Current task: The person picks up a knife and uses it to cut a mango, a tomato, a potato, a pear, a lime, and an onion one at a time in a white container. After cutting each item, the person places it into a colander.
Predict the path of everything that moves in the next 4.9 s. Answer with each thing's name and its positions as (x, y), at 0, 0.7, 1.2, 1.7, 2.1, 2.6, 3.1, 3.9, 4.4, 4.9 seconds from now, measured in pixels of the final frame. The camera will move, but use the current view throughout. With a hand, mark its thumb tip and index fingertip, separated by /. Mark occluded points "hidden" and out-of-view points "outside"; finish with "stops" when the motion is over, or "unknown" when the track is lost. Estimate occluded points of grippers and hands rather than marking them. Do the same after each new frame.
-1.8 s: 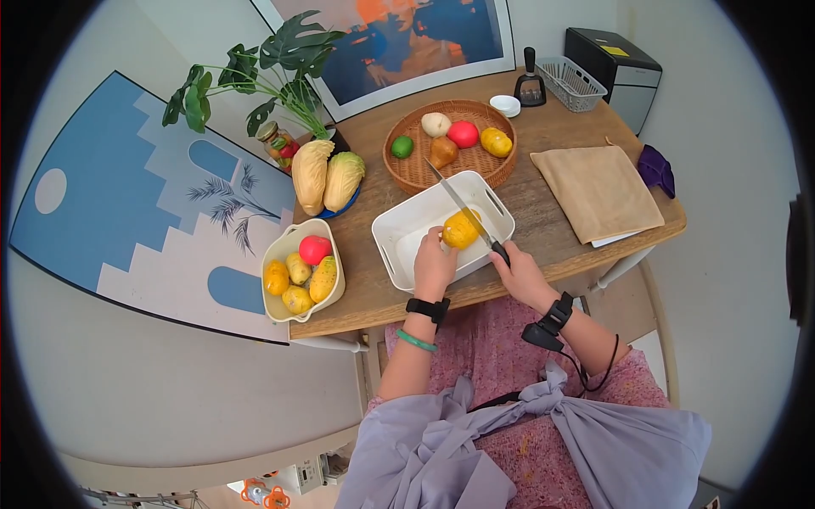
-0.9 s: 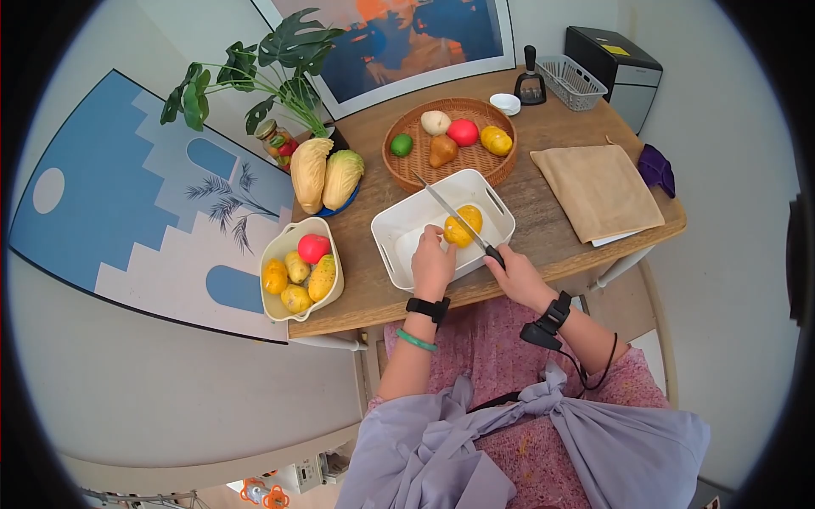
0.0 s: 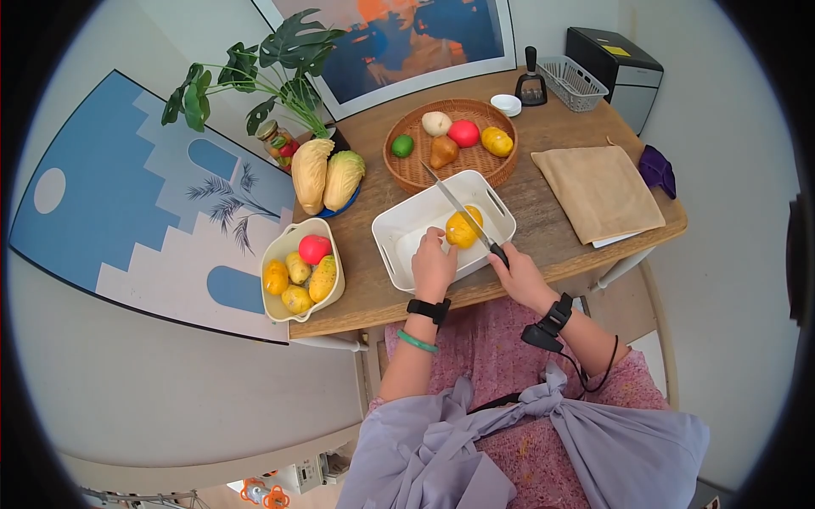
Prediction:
left hand: (454, 247)/(440, 235) (462, 249)/(464, 221) (469, 246)/(461, 219) (467, 245)/(461, 225) (464, 245)/(457, 229) (457, 245)/(448, 231) (455, 245)/(443, 225) stops

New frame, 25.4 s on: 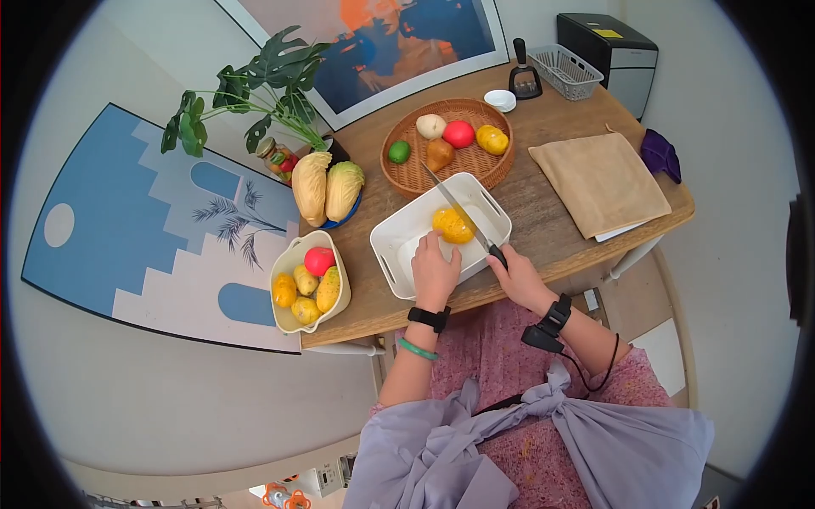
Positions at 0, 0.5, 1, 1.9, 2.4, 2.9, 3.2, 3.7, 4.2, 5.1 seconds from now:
kitchen knife with black handle: (466, 218) (478, 207) (478, 208) (492, 196) (509, 187) (521, 189) (522, 192) (521, 189) (531, 186) (513, 196)
yellow speckled mango: (453, 225) (455, 227) (458, 224) (301, 257) (307, 275) stops
brown pear: (438, 154) (438, 154) (438, 154) (438, 154) (438, 154) (438, 154) (441, 151) (438, 143) (440, 151) (457, 240)
left hand: (456, 248)/(442, 235) (460, 251)/(456, 213) (450, 243)/(458, 211) (313, 268)/(289, 249) (405, 173)/(391, 143) (451, 164)/(429, 134) (448, 166)/(430, 142) (444, 162)/(426, 127) (446, 169)/(440, 144) (466, 259)/(459, 221)
right hand: (490, 259)/(499, 258) (496, 252)/(502, 256) (496, 253)/(501, 256) (512, 248)/(515, 255) (527, 238)/(524, 246) (537, 237)/(537, 247) (537, 241)/(537, 250) (537, 239)/(537, 249) (546, 234)/(543, 242) (532, 249)/(533, 257)

